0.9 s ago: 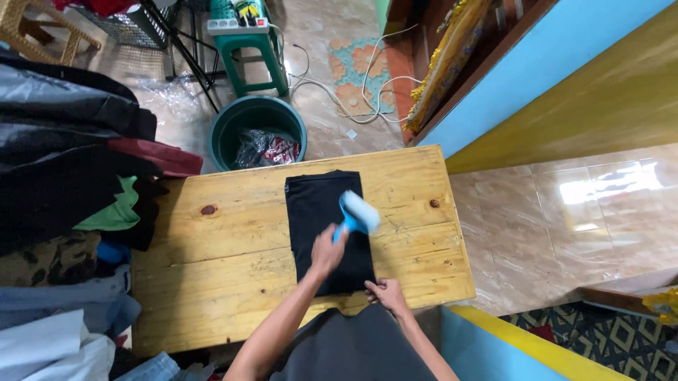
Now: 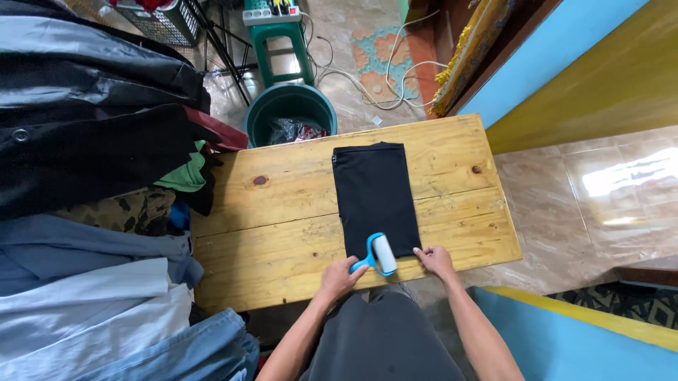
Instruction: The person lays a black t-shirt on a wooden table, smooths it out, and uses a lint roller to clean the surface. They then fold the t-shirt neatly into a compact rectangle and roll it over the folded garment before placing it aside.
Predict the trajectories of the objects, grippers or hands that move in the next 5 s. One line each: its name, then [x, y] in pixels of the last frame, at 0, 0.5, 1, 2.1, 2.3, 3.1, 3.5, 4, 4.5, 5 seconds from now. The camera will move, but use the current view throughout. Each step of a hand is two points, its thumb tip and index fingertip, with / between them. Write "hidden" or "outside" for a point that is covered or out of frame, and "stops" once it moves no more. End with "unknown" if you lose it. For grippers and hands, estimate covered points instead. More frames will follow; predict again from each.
blue lint roller: [377, 255] [367, 222] [391, 190] [405, 137] [393, 135] [252, 253] [238, 252] [231, 257] stops
folded black t-shirt: [375, 201] [375, 201] [375, 201] [375, 201] [375, 201] [375, 201] [368, 190] [342, 193] [329, 188] [348, 112]
left hand: [367, 265]/[359, 264] [366, 250]/[363, 245] [392, 209]/[388, 211] [390, 163]/[390, 169] [377, 168]/[379, 171] [265, 269]/[259, 272] [259, 268]/[243, 270] [346, 256]/[308, 229] [274, 184]/[278, 177] [301, 128]/[304, 120]
right hand: [414, 250]/[419, 257] [422, 246]/[433, 248] [394, 249]/[387, 226] [392, 249]/[390, 224] [387, 241]/[385, 215] [342, 261]/[332, 250] [346, 246]/[346, 250] [328, 228]/[319, 224] [378, 138]/[371, 127] [406, 96]/[403, 98]

